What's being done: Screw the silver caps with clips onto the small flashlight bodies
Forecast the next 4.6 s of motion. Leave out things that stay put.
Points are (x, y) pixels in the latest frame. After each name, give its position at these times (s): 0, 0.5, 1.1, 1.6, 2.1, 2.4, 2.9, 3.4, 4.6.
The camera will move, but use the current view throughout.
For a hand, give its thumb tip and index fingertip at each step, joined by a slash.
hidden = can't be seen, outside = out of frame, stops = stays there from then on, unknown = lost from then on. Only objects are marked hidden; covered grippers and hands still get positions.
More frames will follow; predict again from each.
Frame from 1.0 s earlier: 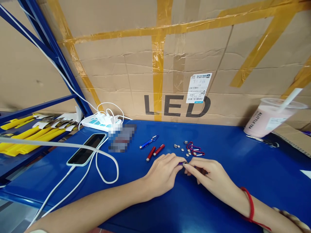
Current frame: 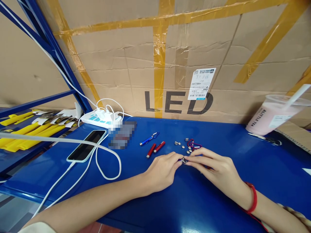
purple flashlight body: (179, 160) (180, 163) (181, 165) (179, 164) (180, 164) (180, 165) (179, 166) (179, 166) (179, 162)
silver cap with clip: (184, 161) (185, 163) (186, 165) (185, 164) (185, 165) (185, 165) (185, 167) (185, 167) (184, 162)
left hand: (180, 161)/(185, 162) (180, 163)/(184, 166) (181, 165)/(186, 166) (181, 164)/(187, 164) (181, 165)/(185, 166) (181, 166)/(185, 167) (182, 168)/(186, 169) (182, 166)/(183, 169) (180, 162)/(184, 165)
right hand: (191, 161)/(186, 161) (191, 164)/(188, 163) (190, 165)/(189, 166) (188, 164)/(188, 164) (189, 165)/(188, 165) (188, 166)/(188, 166) (184, 166)/(188, 171) (182, 166)/(187, 171) (190, 164)/(187, 161)

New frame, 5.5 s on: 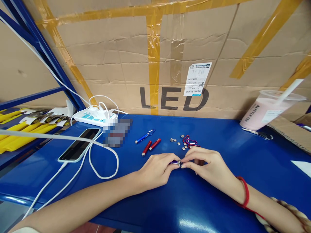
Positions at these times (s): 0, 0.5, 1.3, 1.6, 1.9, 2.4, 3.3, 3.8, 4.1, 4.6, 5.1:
silver cap with clip: (180, 164) (180, 164) (181, 161) (182, 167) (181, 167) (182, 162) (180, 158) stops
left hand: (177, 164)/(181, 166) (178, 166)/(177, 167) (177, 162)/(182, 163) (175, 167)/(176, 171) (175, 165)/(176, 170) (178, 164)/(184, 163) (177, 160)/(181, 159) (175, 158)/(180, 155) (176, 158)/(181, 156) (174, 159)/(179, 161) (175, 160)/(180, 162)
right hand: (181, 163)/(181, 165) (182, 162)/(183, 166) (181, 160)/(185, 164) (181, 164)/(184, 168) (178, 169)/(183, 172) (179, 163)/(188, 171) (177, 161)/(183, 166) (183, 159)/(183, 156) (185, 159)/(181, 156) (182, 160)/(180, 158) (180, 160)/(182, 159)

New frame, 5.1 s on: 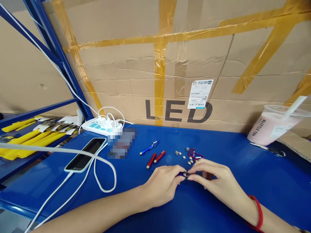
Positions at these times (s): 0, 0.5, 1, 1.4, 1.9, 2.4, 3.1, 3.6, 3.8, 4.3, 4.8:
purple flashlight body: (181, 174) (181, 173) (181, 179) (181, 181) (180, 178) (179, 176) stops
silver cap with clip: (187, 174) (187, 173) (187, 179) (187, 181) (187, 178) (187, 177) (187, 177) (187, 175) stops
left hand: (181, 176)/(186, 178) (180, 174)/(186, 174) (183, 179)/(181, 181) (184, 180)/(182, 186) (184, 180)/(183, 181) (184, 179)/(186, 178) (183, 180)/(187, 176) (184, 179)/(188, 175) (183, 177)/(187, 174) (183, 177)/(188, 176) (181, 176)/(186, 173)
right hand: (187, 176)/(188, 175) (186, 176)/(188, 174) (186, 178)/(189, 180) (183, 182)/(187, 184) (184, 180)/(186, 182) (184, 178)/(187, 181) (184, 179)/(187, 183) (184, 177)/(187, 180) (184, 176)/(188, 179) (185, 175)/(189, 177) (192, 178)/(188, 176)

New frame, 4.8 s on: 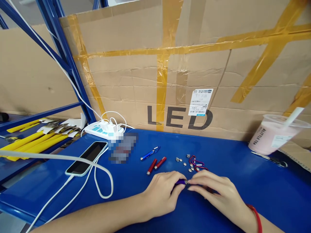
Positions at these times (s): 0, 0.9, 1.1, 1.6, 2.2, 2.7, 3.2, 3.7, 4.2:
purple flashlight body: (180, 182) (179, 177) (181, 181) (183, 188) (188, 194) (184, 187) (182, 183) (184, 184) (185, 186)
silver cap with clip: (187, 182) (185, 177) (188, 181) (190, 188) (192, 193) (190, 187) (188, 184) (190, 185) (193, 187)
left hand: (182, 184)/(186, 181) (180, 179)/(183, 178) (182, 183)/(185, 182) (184, 189)/(184, 191) (187, 194)/(186, 199) (184, 189)/(189, 188) (184, 186)/(188, 187) (185, 186)/(189, 186) (184, 188)/(190, 189)
right hand: (192, 186)/(189, 184) (194, 181)/(188, 175) (195, 184)/(191, 183) (188, 186)/(193, 192) (189, 191)/(194, 206) (188, 187)/(193, 202) (192, 188)/(188, 182) (195, 186)/(191, 183) (196, 186)/(194, 189)

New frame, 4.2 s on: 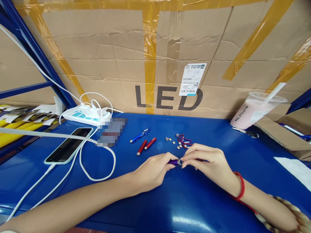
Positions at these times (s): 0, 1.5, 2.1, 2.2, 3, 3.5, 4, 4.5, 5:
purple flashlight body: (173, 162) (169, 156) (171, 164) (171, 165) (171, 164) (171, 160) (175, 168) (174, 166) (173, 164)
silver cap with clip: (180, 162) (174, 157) (177, 164) (177, 165) (177, 163) (178, 161) (179, 168) (179, 167) (178, 163)
left hand: (172, 164)/(178, 164) (168, 158)/(174, 156) (172, 165)/(176, 167) (172, 165)/(174, 168) (172, 164)/(176, 164) (173, 163)/(180, 159) (173, 168)/(174, 171) (169, 168)/(177, 169) (173, 165)/(178, 162)
right hand: (183, 160)/(181, 163) (181, 160)/(177, 155) (178, 163)/(179, 167) (177, 163)/(179, 168) (176, 162)/(180, 166) (177, 159)/(181, 166) (178, 167)/(180, 177) (173, 168)/(183, 184) (175, 163)/(182, 179)

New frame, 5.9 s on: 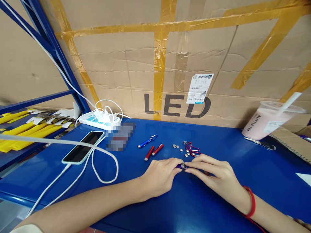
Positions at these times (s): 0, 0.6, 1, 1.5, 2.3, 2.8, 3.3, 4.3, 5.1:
purple flashlight body: (179, 166) (179, 167) (179, 168) (180, 170) (182, 175) (181, 174) (181, 172) (180, 167) (179, 166)
silver cap with clip: (184, 166) (184, 167) (184, 167) (185, 170) (187, 176) (185, 174) (185, 171) (184, 166) (183, 166)
left hand: (178, 168)/(184, 167) (179, 168)/(183, 169) (179, 169)/(183, 170) (180, 172)/(183, 171) (181, 176)/(181, 177) (183, 175)/(184, 173) (183, 173)/(186, 169) (179, 168)/(183, 169) (179, 165)/(182, 165)
right hand: (190, 170)/(185, 166) (186, 168)/(185, 168) (185, 167)/(186, 171) (185, 170)/(187, 174) (188, 174)/(189, 184) (185, 171)/(193, 187) (184, 169)/(190, 185) (191, 169)/(186, 165) (192, 169)/(186, 166)

